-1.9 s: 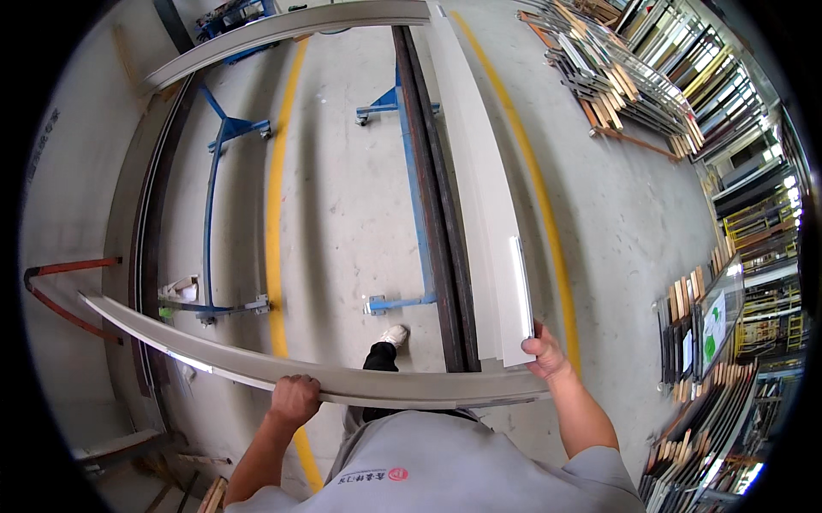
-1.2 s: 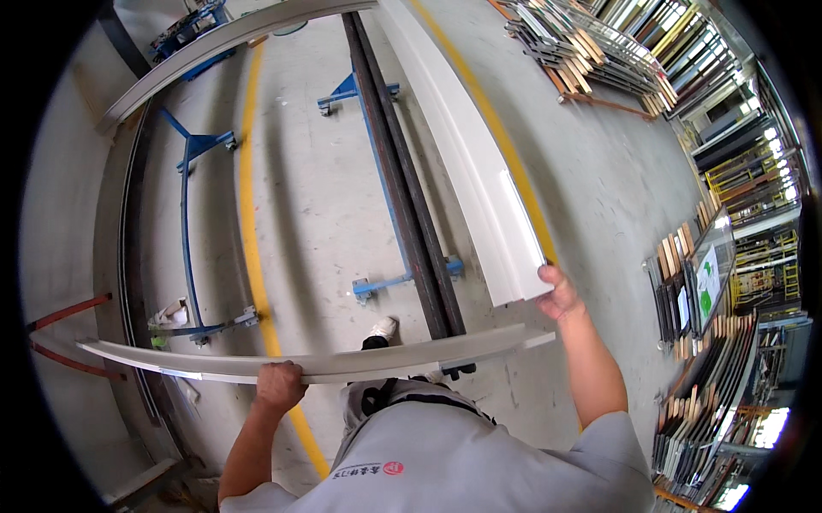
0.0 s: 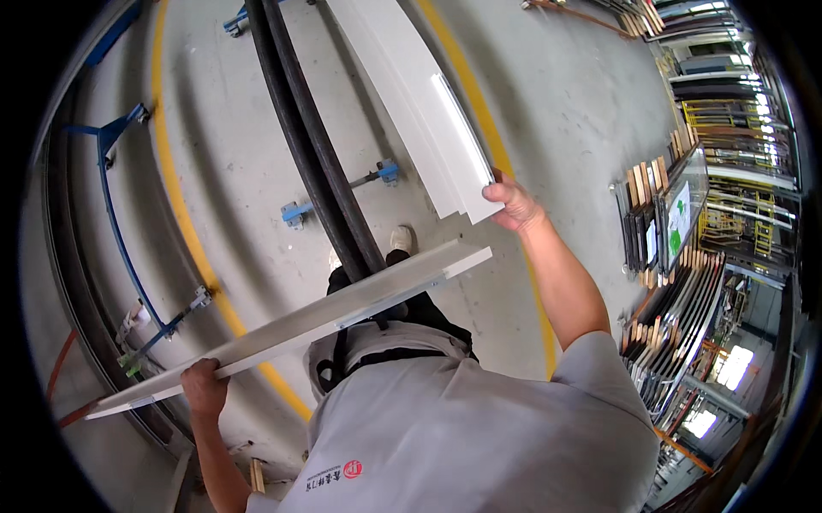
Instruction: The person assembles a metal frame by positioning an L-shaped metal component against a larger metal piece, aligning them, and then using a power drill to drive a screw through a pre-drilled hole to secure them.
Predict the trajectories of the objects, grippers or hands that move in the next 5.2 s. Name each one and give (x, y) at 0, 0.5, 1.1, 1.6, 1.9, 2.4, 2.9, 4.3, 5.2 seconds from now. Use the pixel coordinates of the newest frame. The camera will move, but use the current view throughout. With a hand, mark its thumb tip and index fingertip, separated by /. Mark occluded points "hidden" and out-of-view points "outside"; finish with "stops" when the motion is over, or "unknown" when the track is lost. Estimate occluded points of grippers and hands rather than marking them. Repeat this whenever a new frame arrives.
wide beige metal frame profile with silver bracket: (401, 80) (370, 60) (383, 132) (386, 150) (385, 152) (389, 154) (395, 125) (368, 84) (377, 146)
narrow beige metal frame crosspiece: (293, 328) (274, 340) (295, 356) (297, 357) (293, 359) (290, 351) (260, 366) (247, 394) (313, 360)
left hand: (226, 377)/(219, 370) (229, 375)/(222, 369) (233, 395)/(225, 384) (225, 391)/(220, 387) (221, 393)/(217, 387) (213, 390)/(208, 383) (224, 398)/(219, 389) (243, 413)/(237, 408) (295, 376)/(301, 345)
right hand: (488, 192)/(461, 169) (471, 223)/(440, 184) (449, 270)/(426, 215) (447, 279)/(422, 220) (449, 279)/(425, 219) (447, 278)/(428, 225) (471, 267)/(464, 245) (471, 267)/(456, 233) (442, 279)/(424, 236)

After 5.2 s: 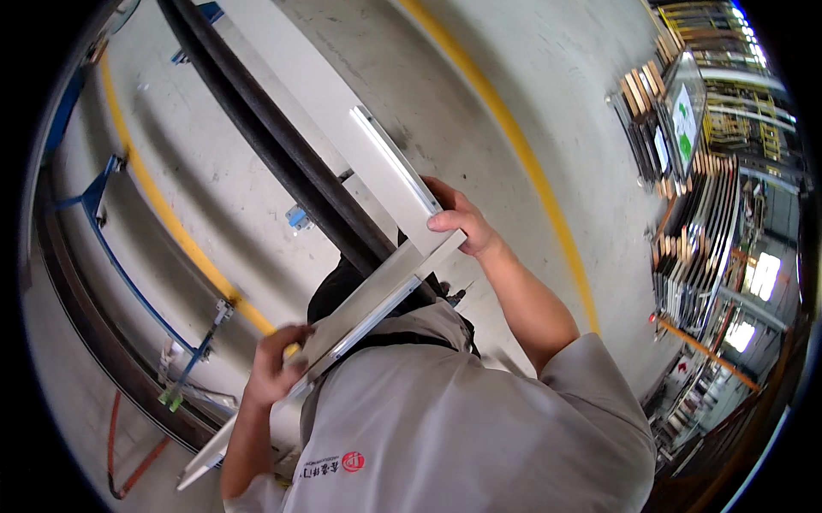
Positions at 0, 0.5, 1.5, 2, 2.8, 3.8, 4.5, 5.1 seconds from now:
wide beige metal frame profile with silver bracket: (327, 100) (308, 101) (346, 114) (336, 119) (336, 119) (331, 114) (332, 115) (335, 107)
narrow beige metal frame crosspiece: (321, 346) (362, 321) (391, 320) (385, 320) (387, 317) (321, 360) (304, 365) (350, 342)
left hand: (309, 368)/(309, 332) (411, 213)/(417, 212) (374, 214)/(379, 203) (365, 221)/(374, 212) (364, 227)/(370, 218) (274, 422)/(263, 386) (252, 431)/(247, 413) (248, 368)/(248, 340)
right hand: (438, 220)/(410, 180) (432, 226)/(407, 186) (408, 284)/(443, 232) (400, 284)/(436, 231) (402, 286)/(435, 229) (410, 262)/(442, 223) stops

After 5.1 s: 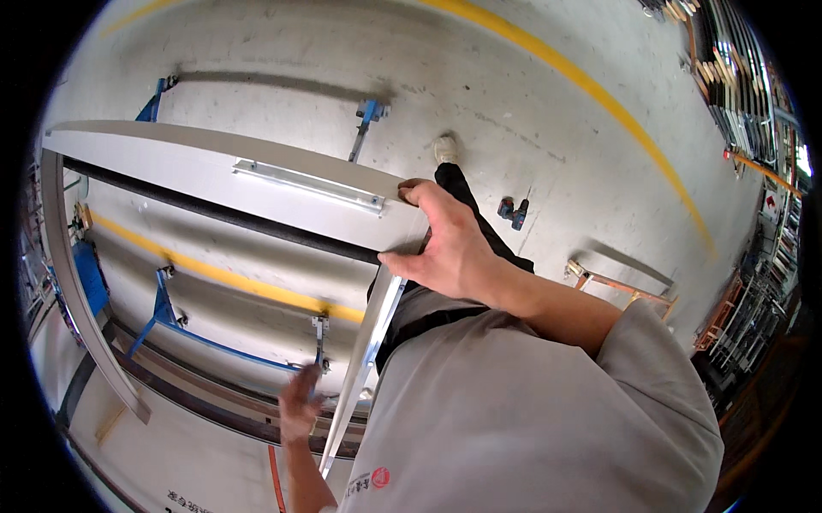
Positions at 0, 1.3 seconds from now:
wide beige metal frame profile with silver bracket: (225, 177) (253, 165)
narrow beige metal frame crosspiece: (358, 366) (388, 325)
left hand: (317, 395)/(312, 369) (374, 240)/(349, 216)
right hand: (395, 255)/(405, 199) (387, 285)/(424, 190)

